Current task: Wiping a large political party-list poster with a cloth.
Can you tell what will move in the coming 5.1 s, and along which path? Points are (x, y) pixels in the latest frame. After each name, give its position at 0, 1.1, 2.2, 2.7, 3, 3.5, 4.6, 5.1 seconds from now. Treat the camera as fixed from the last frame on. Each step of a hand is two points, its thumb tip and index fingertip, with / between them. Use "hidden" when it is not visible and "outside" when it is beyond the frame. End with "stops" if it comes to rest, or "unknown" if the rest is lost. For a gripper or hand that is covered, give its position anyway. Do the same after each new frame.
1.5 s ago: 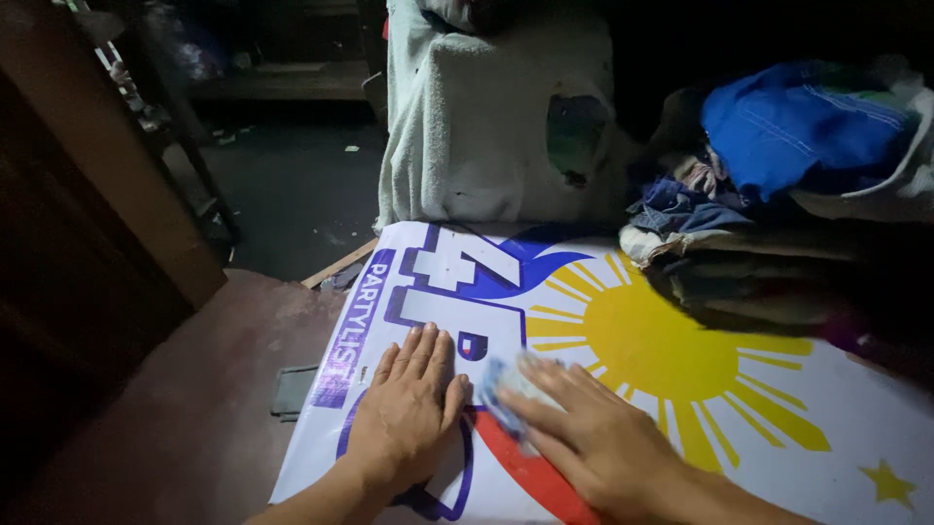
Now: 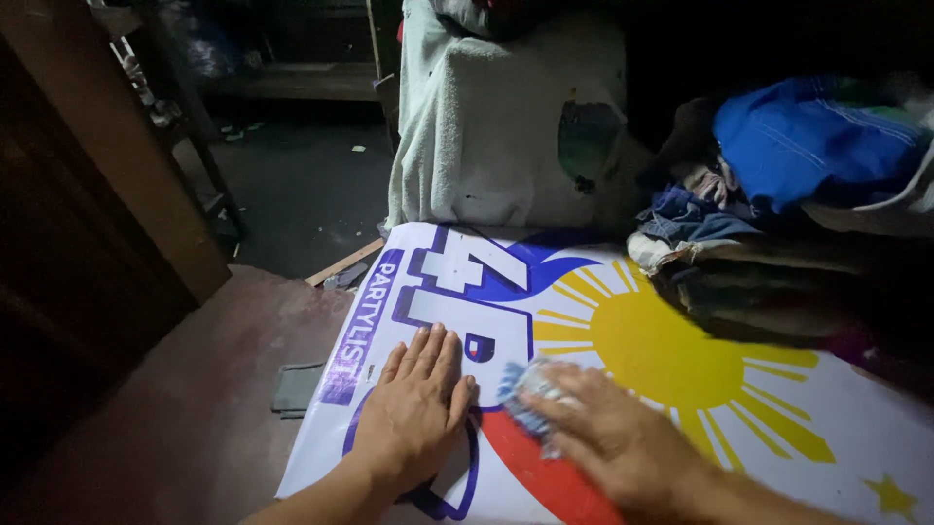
small white and blue cloth: (531, 394) (552, 391) (550, 379) (545, 367) (525, 342) (533, 338) (520, 360) (488, 354)
right hand: (561, 432)/(530, 385) (572, 432)/(548, 383) (563, 419)/(538, 370) (566, 403)/(540, 361) (535, 376)/(521, 335) (537, 375)/(525, 332) (535, 398)/(518, 354) (501, 385)/(487, 345)

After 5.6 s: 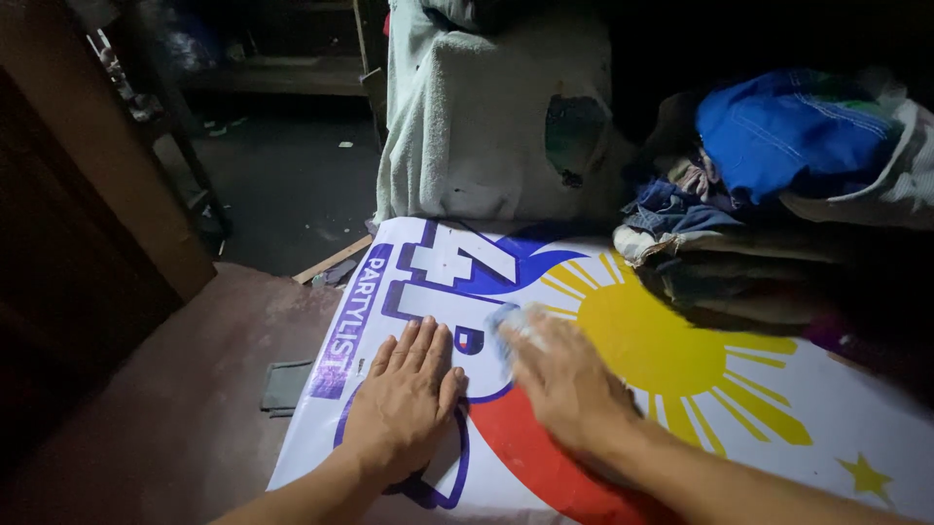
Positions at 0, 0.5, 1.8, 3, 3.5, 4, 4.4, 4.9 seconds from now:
small white and blue cloth: (515, 331) (533, 326) (539, 376) (463, 309) (426, 311) (430, 312) (491, 351) (485, 335)
left hand: (457, 375)/(439, 329) (458, 372)/(439, 326) (462, 369)/(439, 325) (484, 332)/(481, 286) (444, 347)/(438, 304) (443, 344)/(437, 298) (498, 398)/(509, 352) (487, 371)/(495, 326)
right hand: (524, 367)/(509, 325) (534, 362)/(525, 319) (555, 421)/(534, 377) (608, 373)/(623, 329) stops

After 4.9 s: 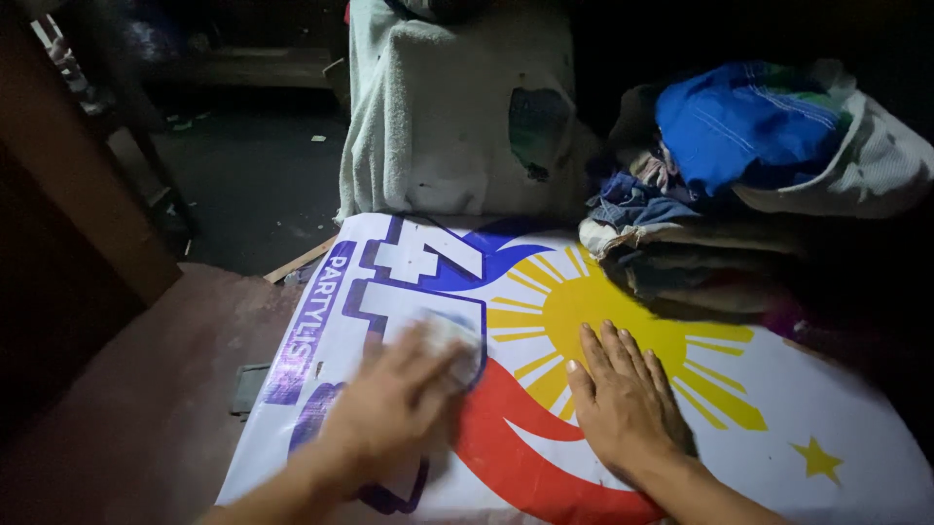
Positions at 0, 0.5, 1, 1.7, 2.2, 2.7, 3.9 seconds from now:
small white and blue cloth: (445, 341) (494, 373) (453, 324) (453, 274) (416, 245) (419, 240) (422, 251)
left hand: (447, 378)/(456, 331) (494, 424)/(502, 365) (446, 361)/(448, 315) (444, 305)/(458, 270) (423, 270)/(426, 240) (435, 276)/(451, 253) (424, 274)/(418, 239)
right hand: (574, 370)/(589, 325) (560, 353)/(586, 313) (552, 327)/(567, 294) stops

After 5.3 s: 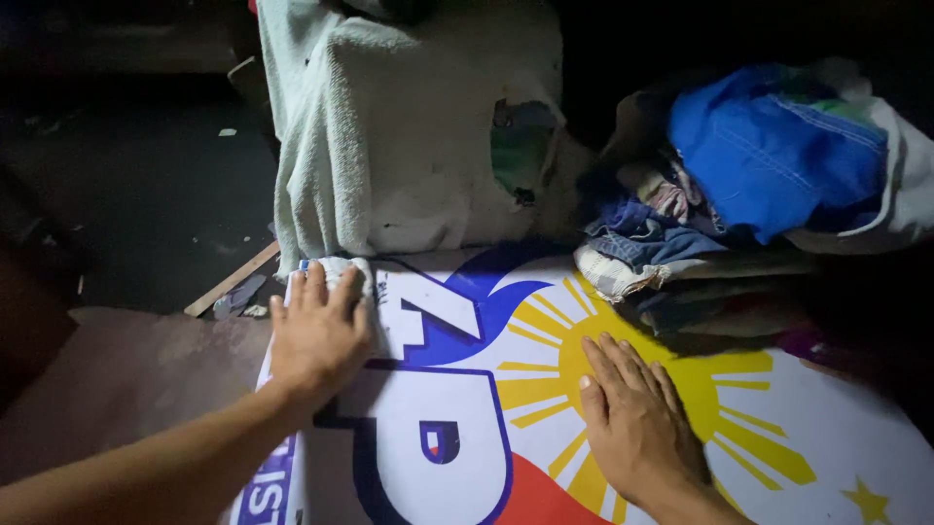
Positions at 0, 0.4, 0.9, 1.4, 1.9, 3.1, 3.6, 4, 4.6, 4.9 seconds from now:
small white and blue cloth: (336, 289) (389, 312) (445, 359) (439, 328) (400, 296) (409, 303) (345, 284) (335, 285) (360, 292) (419, 295)
left hand: (365, 301)/(350, 259) (386, 353)/(401, 308) (442, 413)/(454, 354) (432, 366)/(431, 317) (422, 333)/(415, 286) (412, 341)/(403, 297) (376, 303)/(360, 264) (342, 361)/(366, 322) (384, 324)/(385, 286) (422, 328)/(415, 287)

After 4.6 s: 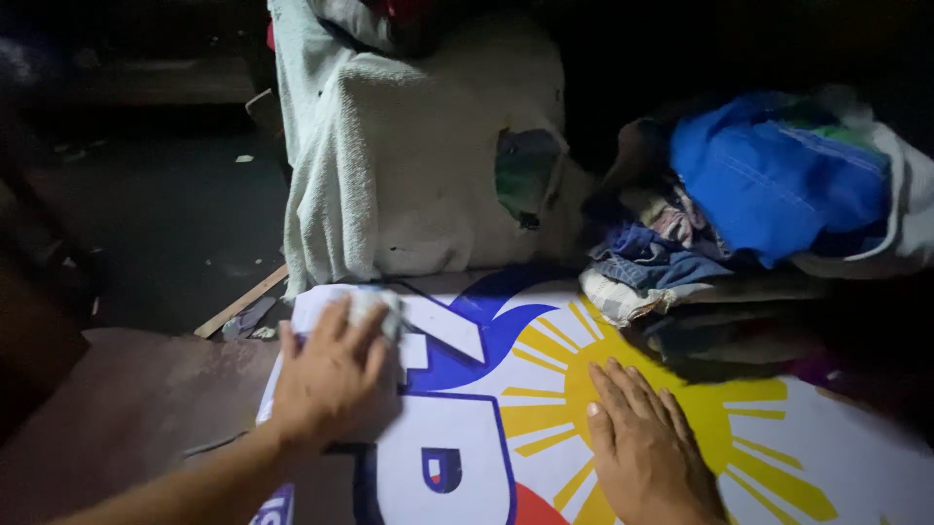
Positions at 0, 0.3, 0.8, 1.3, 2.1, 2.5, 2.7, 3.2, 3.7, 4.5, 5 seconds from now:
small white and blue cloth: (368, 315) (426, 317) (426, 345) (393, 312) (468, 380) (448, 344) (391, 338) (469, 384) (482, 358) (416, 336) (465, 377)
left hand: (391, 347)/(392, 308) (428, 351)/(422, 309) (424, 383)/(419, 329) (421, 344)/(410, 301) (462, 427)/(470, 365) (447, 391)/(445, 337) (381, 412)/(408, 361) (461, 441)/(484, 384) (474, 402)/(474, 343) (401, 396)/(432, 347) (452, 430)/(471, 377)

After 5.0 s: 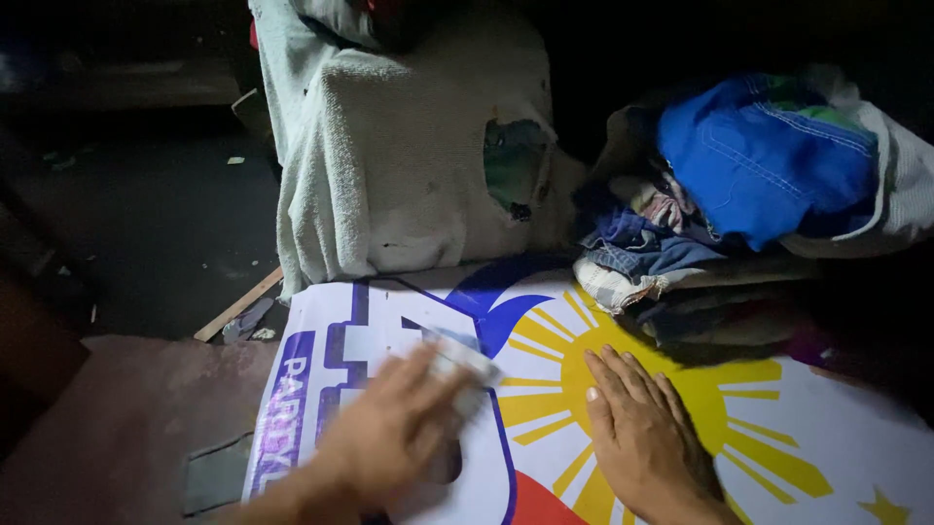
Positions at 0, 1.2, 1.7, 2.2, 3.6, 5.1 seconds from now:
small white and blue cloth: (458, 369) (372, 325) (344, 341) (348, 348) (434, 344) (472, 295)
left hand: (447, 421)/(465, 368) (396, 359)/(399, 318) (372, 372)/(363, 323) (381, 374)/(370, 326) (434, 403)/(447, 345) (486, 329)/(504, 306)
right hand: (594, 396)/(592, 348) (595, 393)/(594, 344) (589, 394)/(602, 340) (585, 395)/(596, 341) (570, 407)/(591, 345) (577, 397)/(587, 347)

